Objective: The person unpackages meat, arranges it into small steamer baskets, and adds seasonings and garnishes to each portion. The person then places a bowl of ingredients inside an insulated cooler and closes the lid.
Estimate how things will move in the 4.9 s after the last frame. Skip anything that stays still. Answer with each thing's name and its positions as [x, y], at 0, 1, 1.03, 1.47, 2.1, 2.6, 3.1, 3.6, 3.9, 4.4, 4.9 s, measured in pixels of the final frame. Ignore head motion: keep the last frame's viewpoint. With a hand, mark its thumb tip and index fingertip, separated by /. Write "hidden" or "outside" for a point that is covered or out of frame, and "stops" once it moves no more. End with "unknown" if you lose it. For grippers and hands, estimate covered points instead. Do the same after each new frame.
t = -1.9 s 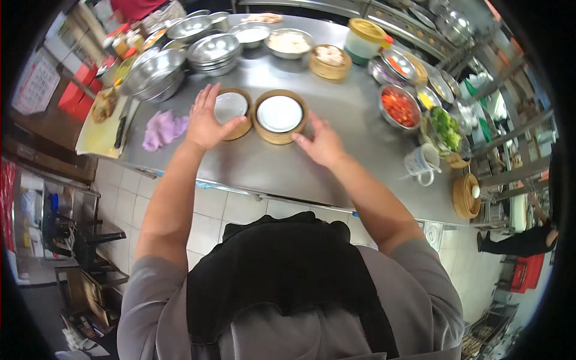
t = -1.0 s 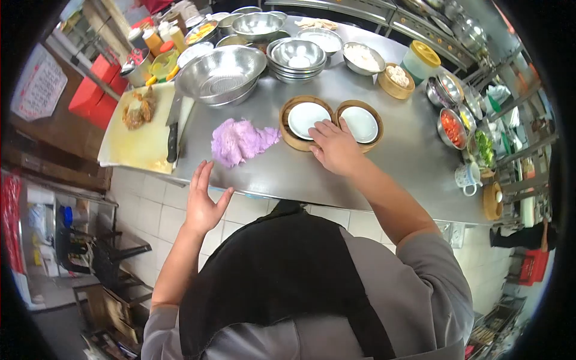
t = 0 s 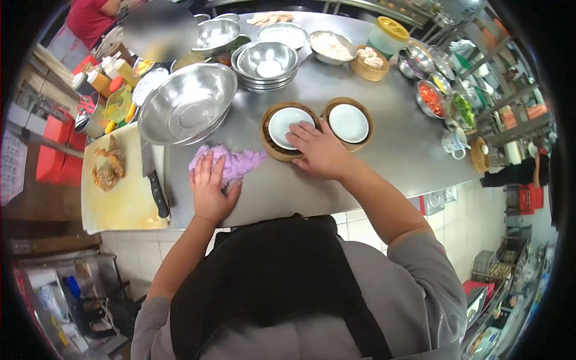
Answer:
black-handled kitchen knife: [152, 175] [152, 175] [152, 175] [152, 175] [136, 162] [128, 153] [123, 203] [128, 184] [121, 188] [114, 187] [112, 209]
clear plastic bag of braised meat: [115, 160] [115, 160] [115, 160] [121, 163] [135, 164] [130, 168] [125, 163] stops
left hand: [236, 184]/[222, 157] [205, 190]/[195, 169] [188, 186]/[177, 166] [110, 159]/[111, 148] [118, 161]/[120, 151] [114, 159]/[117, 155] [95, 136]/[97, 133] [97, 176]/[97, 170] [94, 175]/[94, 167] [92, 172]/[92, 164] [81, 164]/[79, 160]
right hand: [299, 162]/[290, 135] [315, 125]/[318, 114] [303, 134]/[304, 126] [169, 211]/[174, 195] [144, 201]/[147, 173] [138, 187]/[136, 162] [143, 238]/[132, 211] [145, 226]/[140, 198] [136, 225]/[128, 199] [122, 222]/[120, 197] [126, 234]/[112, 214]

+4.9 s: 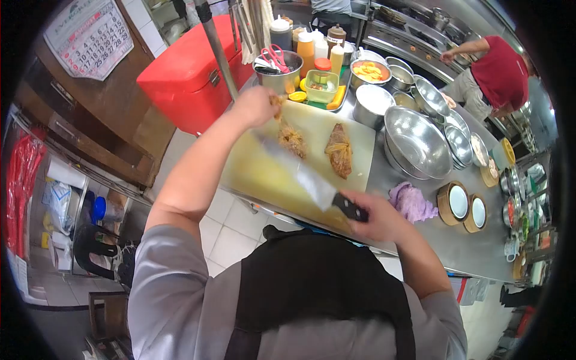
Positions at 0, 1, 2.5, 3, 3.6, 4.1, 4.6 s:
black-handled kitchen knife: [315, 184] [377, 174] stops
clear plastic bag of braised meat: [339, 150] [339, 150] [398, 207] [478, 197] [458, 200] [464, 201] [465, 203]
left hand: [277, 109]/[273, 102] [330, 120]/[330, 124] [399, 192]/[398, 188] [471, 187]/[469, 181] [454, 188]/[452, 184] [461, 194]/[456, 189] [462, 197]/[461, 193]
right hand: [350, 224]/[339, 194] [417, 175]/[418, 170] [397, 229]/[405, 200] [476, 217]/[482, 198] [463, 194]/[462, 193] [471, 177]/[469, 175] [439, 116]/[441, 110]

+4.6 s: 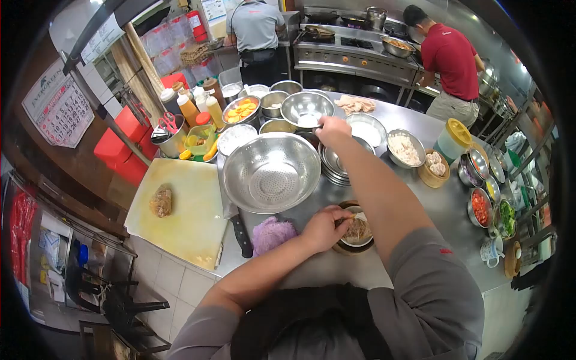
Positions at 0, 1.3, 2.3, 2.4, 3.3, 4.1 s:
clear plastic bag of braised meat: [356, 228] [365, 229] [366, 230] [369, 229] [361, 174] [186, 173]
steel mixing bowl: [307, 110] [353, 150] stops
left hand: [349, 222]/[349, 217] [361, 217]/[365, 209] [384, 212]/[376, 211] [386, 205]/[378, 207] [349, 149]/[355, 149] [156, 177]/[167, 161]
right hand: [316, 129]/[320, 122] [379, 212]/[381, 210] [394, 213]/[391, 211] [393, 209]/[391, 206] [381, 201]/[380, 189] [304, 200]/[298, 194]

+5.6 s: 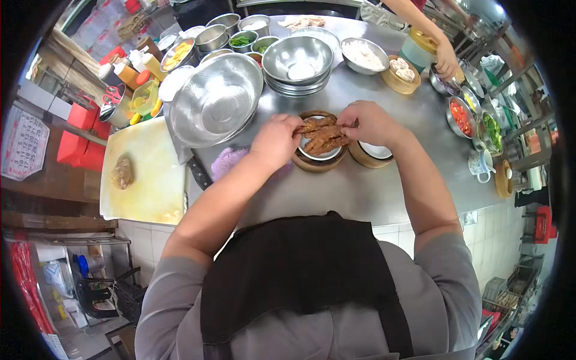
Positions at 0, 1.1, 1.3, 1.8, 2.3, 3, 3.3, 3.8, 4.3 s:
left hand: [299, 135]/[298, 125] [302, 132]/[299, 118] [302, 136]/[298, 121] [296, 131]/[293, 124] [297, 126]/[298, 117] [302, 129]/[306, 120] [302, 145]/[298, 137] [311, 152]/[308, 148] [302, 140]/[294, 141]
right hand: [348, 131]/[343, 123] [355, 127]/[350, 121] [357, 120]/[353, 115] [348, 124]/[347, 121] [337, 117]/[328, 103] [339, 129]/[336, 124] [355, 135]/[352, 131] [355, 144]/[348, 134] [349, 149]/[345, 135]

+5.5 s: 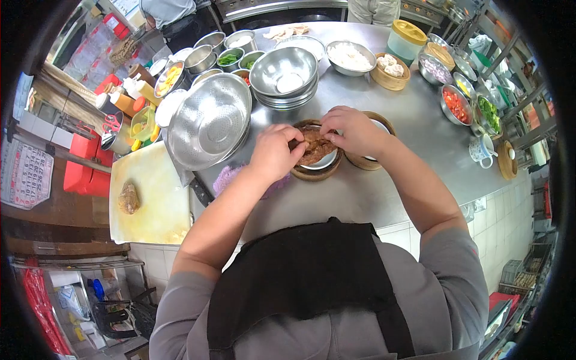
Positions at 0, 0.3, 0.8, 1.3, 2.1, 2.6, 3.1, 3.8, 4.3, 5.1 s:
left hand: [303, 146]/[297, 141] [307, 162]/[304, 127] [301, 166]/[297, 123] [310, 169]/[304, 121] [297, 177]/[289, 155] [297, 152]/[291, 132] [297, 153]/[298, 143] [297, 146]/[291, 145] [295, 153]/[294, 146] [297, 156]/[301, 148]
right hand: [331, 138]/[327, 131] [332, 141]/[325, 131] [341, 145]/[326, 116] [340, 156]/[324, 126] [323, 182]/[320, 168] [331, 142]/[331, 133] [332, 141]/[329, 130] [333, 138]/[337, 135] [336, 144]/[335, 135] [336, 144]/[329, 137]

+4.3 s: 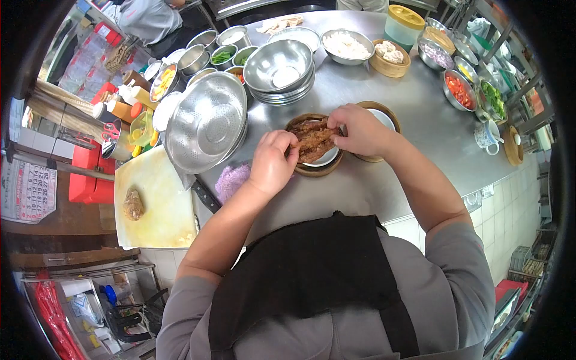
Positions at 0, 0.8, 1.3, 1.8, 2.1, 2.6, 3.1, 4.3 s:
clear plastic bag of braised meat: [134, 203] [134, 203] [134, 203] [134, 203] [134, 203] [134, 203] [135, 204] [119, 162]
left hand: [295, 149]/[293, 142] [297, 152]/[300, 144] [290, 133]/[290, 122] [287, 141]/[284, 123] [290, 159]/[284, 132] [265, 185]/[260, 168] [132, 199]/[126, 206] [111, 172]/[116, 145]
right hand: [337, 138]/[336, 128] [337, 138]/[329, 131] [337, 119]/[334, 114] [334, 124]/[329, 120] [336, 127]/[331, 123] [347, 114]/[338, 103] [365, 139]/[366, 126] [315, 207]/[313, 181]

